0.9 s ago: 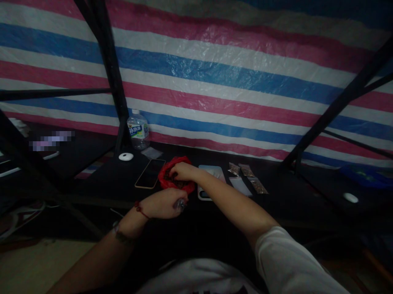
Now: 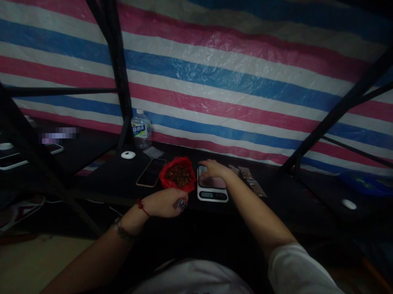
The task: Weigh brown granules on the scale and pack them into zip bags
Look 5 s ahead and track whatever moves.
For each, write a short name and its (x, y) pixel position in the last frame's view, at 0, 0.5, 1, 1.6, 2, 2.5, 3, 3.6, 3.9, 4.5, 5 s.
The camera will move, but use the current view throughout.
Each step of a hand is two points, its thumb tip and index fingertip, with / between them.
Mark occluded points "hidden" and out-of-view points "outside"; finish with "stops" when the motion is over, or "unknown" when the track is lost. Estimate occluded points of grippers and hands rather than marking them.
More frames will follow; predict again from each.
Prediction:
right hand: (203, 176)/(199, 163) (177, 182)/(170, 179) (178, 179)/(173, 179) (205, 167)/(200, 165) (207, 171)/(202, 169) (206, 170)/(201, 168) (205, 170)/(199, 169) (205, 173)/(202, 168) (207, 171)/(204, 168) (202, 166)/(203, 167) (204, 166)/(201, 167)

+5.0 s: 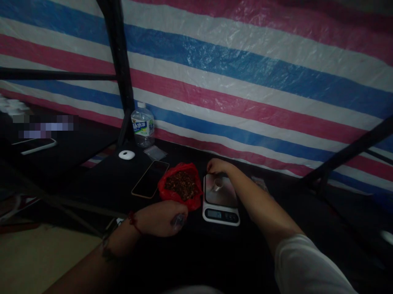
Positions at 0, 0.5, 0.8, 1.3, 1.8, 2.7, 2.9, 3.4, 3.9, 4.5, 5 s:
small clear zip bag: (178, 221) (176, 220) (177, 219) (175, 233) stops
left hand: (178, 226)/(182, 225) (178, 225)/(180, 225) (179, 225)/(183, 225) (174, 237)/(178, 237) (173, 237)/(177, 238) (174, 237)/(177, 238) (173, 236)/(177, 238) (173, 236)/(176, 237) (173, 234)/(176, 236) (175, 238)/(179, 237) (175, 237)/(177, 238)
right hand: (212, 173)/(208, 173) (220, 179)/(219, 180) (194, 190)/(189, 184) (184, 193)/(178, 191) (183, 191)/(177, 190) (221, 182)/(216, 182) (220, 184)/(214, 183) (220, 184)/(215, 180) (222, 174)/(217, 174) (176, 198)/(169, 187) (177, 192)/(173, 189)

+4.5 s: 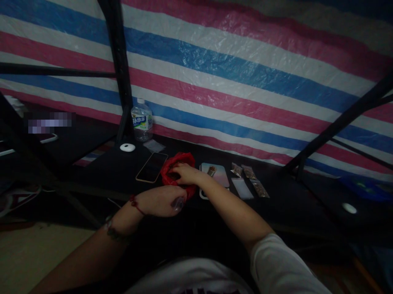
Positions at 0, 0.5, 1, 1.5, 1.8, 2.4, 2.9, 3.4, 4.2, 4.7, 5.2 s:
right hand: (175, 183)/(169, 174) (177, 178)/(173, 176) (181, 172)/(176, 171) (214, 166)/(210, 163) (213, 169)/(210, 167) (213, 169)/(211, 166) (216, 162)/(212, 160) (171, 178)/(167, 178) (201, 152)/(200, 152) (217, 164)/(215, 165) (217, 169)/(214, 170)

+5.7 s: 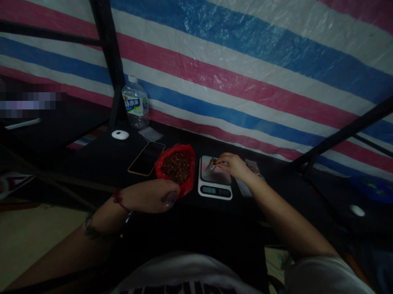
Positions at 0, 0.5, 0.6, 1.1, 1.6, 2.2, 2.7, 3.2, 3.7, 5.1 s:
right hand: (218, 165)/(215, 165) (179, 179)/(174, 175) (178, 178)/(172, 174) (179, 172)/(173, 171) (216, 157)/(212, 156) (216, 161)/(213, 156) (219, 159)/(214, 157) (205, 189)/(206, 188) (217, 159)/(215, 157) (221, 149)/(218, 148)

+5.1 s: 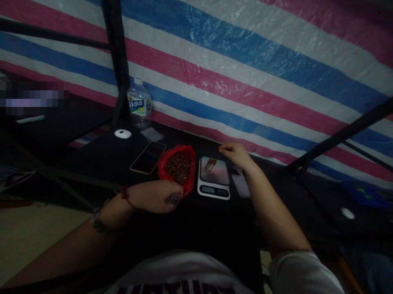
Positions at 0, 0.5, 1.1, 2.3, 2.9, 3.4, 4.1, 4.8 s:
small clear zip bag: (173, 199) (173, 198) (172, 199) (208, 222) (207, 223) (203, 216) stops
left hand: (172, 205)/(176, 204) (172, 204)/(176, 204) (173, 205)/(177, 205) (204, 228)/(215, 202) (214, 242)/(216, 218) (211, 234)/(211, 217) (210, 231)/(210, 215) (210, 230)/(209, 215)
right hand: (220, 151)/(217, 150) (215, 161)/(212, 161) (181, 167)/(177, 165) (209, 232)/(206, 220) (228, 204)/(221, 206) (223, 164)/(220, 163) (211, 160)/(209, 161) (191, 163)/(188, 163)

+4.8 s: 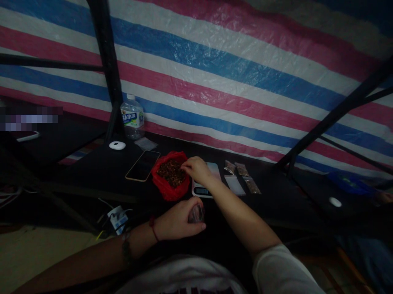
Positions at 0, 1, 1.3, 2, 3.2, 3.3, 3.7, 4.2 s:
small clear zip bag: (196, 214) (196, 212) (195, 210) (192, 200) (189, 204) (187, 201) (188, 199) (180, 191)
small clear plastic cup: hidden (203, 168) (203, 167) (213, 183) (202, 200) (202, 198) (204, 193) (217, 183)
left hand: (204, 227)/(203, 213) (204, 224)/(203, 211) (204, 222)/(202, 210) (201, 208)/(198, 196) (202, 212)/(200, 194) (199, 207)/(197, 192) (198, 207)/(196, 190) (191, 198)/(190, 180)
right hand: (184, 167)/(182, 168) (200, 168)/(202, 162) (201, 168)/(202, 161) (206, 194)/(211, 175) (203, 208)/(197, 193) (204, 205)/(200, 190) (205, 200)/(202, 185) (215, 190)/(211, 174)

